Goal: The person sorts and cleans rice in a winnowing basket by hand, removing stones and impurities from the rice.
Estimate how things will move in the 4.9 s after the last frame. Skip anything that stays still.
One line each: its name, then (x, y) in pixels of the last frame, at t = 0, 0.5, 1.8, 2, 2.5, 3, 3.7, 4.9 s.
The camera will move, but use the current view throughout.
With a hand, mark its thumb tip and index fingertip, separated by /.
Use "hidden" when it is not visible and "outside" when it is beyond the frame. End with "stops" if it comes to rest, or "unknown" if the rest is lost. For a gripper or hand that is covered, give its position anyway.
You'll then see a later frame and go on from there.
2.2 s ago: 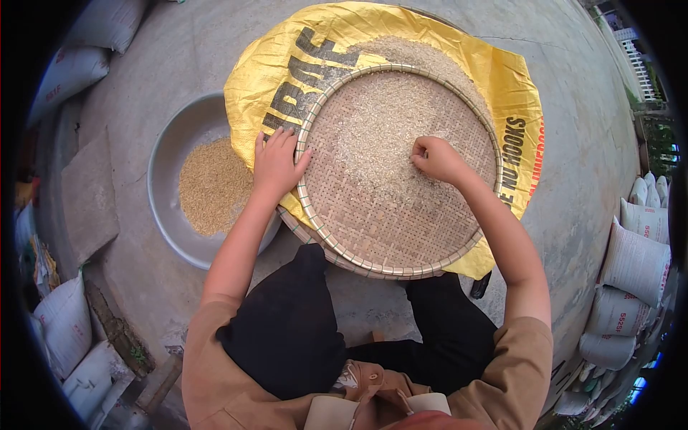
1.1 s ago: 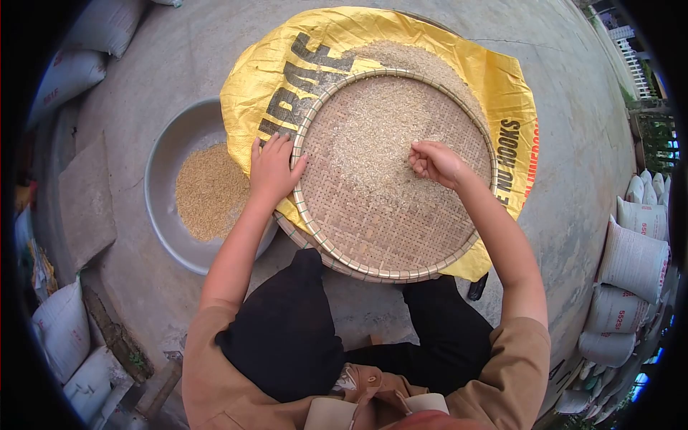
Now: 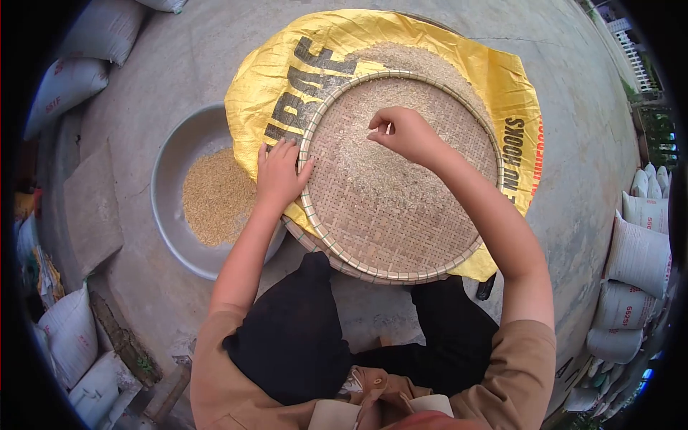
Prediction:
pale rice grains: (385, 150) (385, 150) (393, 149) (397, 149) (391, 148) (399, 151) (391, 162) (391, 162)
right hand: (371, 142)/(372, 135) (388, 168)/(391, 167) (379, 150)/(386, 125) (383, 206)/(375, 184) (422, 118)/(431, 101) (373, 222)/(361, 208) (436, 171)/(432, 163) (463, 203)/(469, 199)

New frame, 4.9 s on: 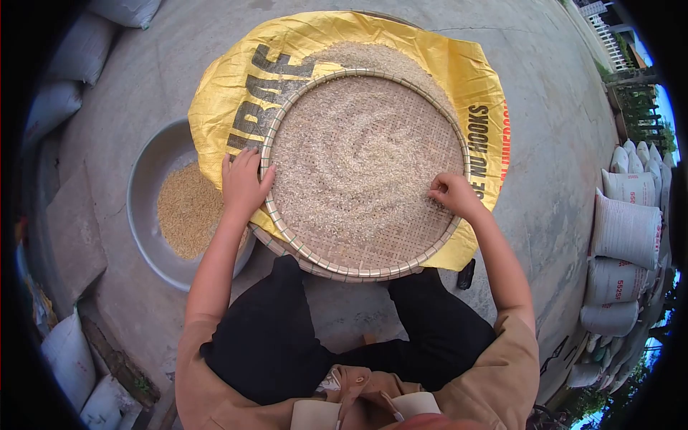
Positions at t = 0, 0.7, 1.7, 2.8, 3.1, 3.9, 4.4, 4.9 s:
right hand: (429, 195)/(435, 190) (428, 198)/(429, 195) (405, 192)/(407, 192) (339, 152)/(336, 145) (386, 190)/(384, 183) (392, 199)/(392, 193) (409, 214)/(405, 209) (413, 208)/(410, 204)

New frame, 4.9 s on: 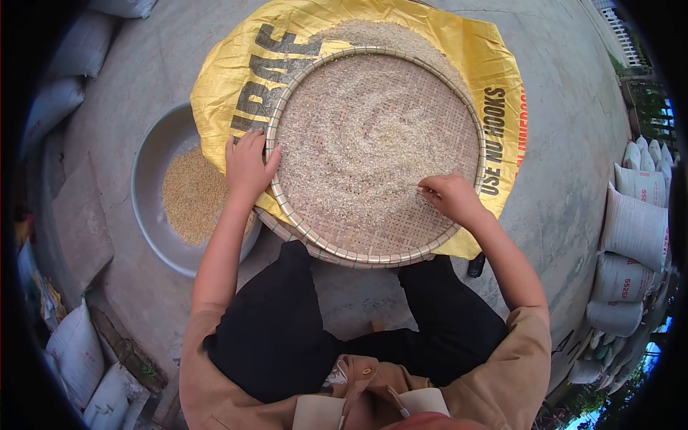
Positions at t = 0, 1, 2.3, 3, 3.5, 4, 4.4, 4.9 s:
right hand: (426, 193)/(423, 188) (405, 214)/(407, 210) (406, 203)/(410, 207) (403, 209)/(404, 205) (432, 183)/(428, 190) (414, 196)/(416, 198) (412, 206)/(411, 201) (415, 201)/(418, 200)

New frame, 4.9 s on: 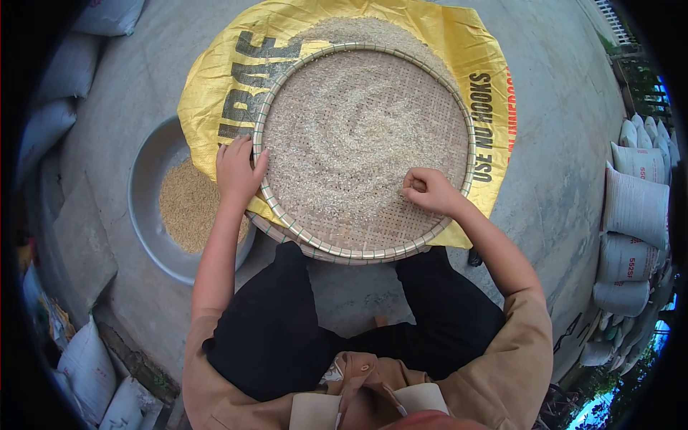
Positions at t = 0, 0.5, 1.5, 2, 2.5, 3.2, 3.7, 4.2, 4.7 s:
right hand: (405, 194)/(408, 192) (434, 165)/(431, 175) (419, 163)/(400, 162) (387, 213)/(392, 208) (381, 215)/(385, 211) (423, 172)/(420, 185) (395, 213)/(396, 207) (392, 210)/(394, 206) (423, 178)/(423, 190)

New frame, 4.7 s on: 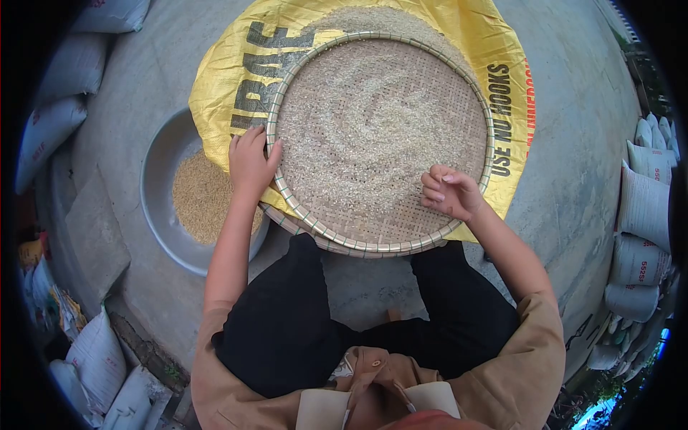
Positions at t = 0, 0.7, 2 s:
right hand: (441, 171)/(441, 183) (432, 174)/(419, 173) (410, 204)/(412, 205)

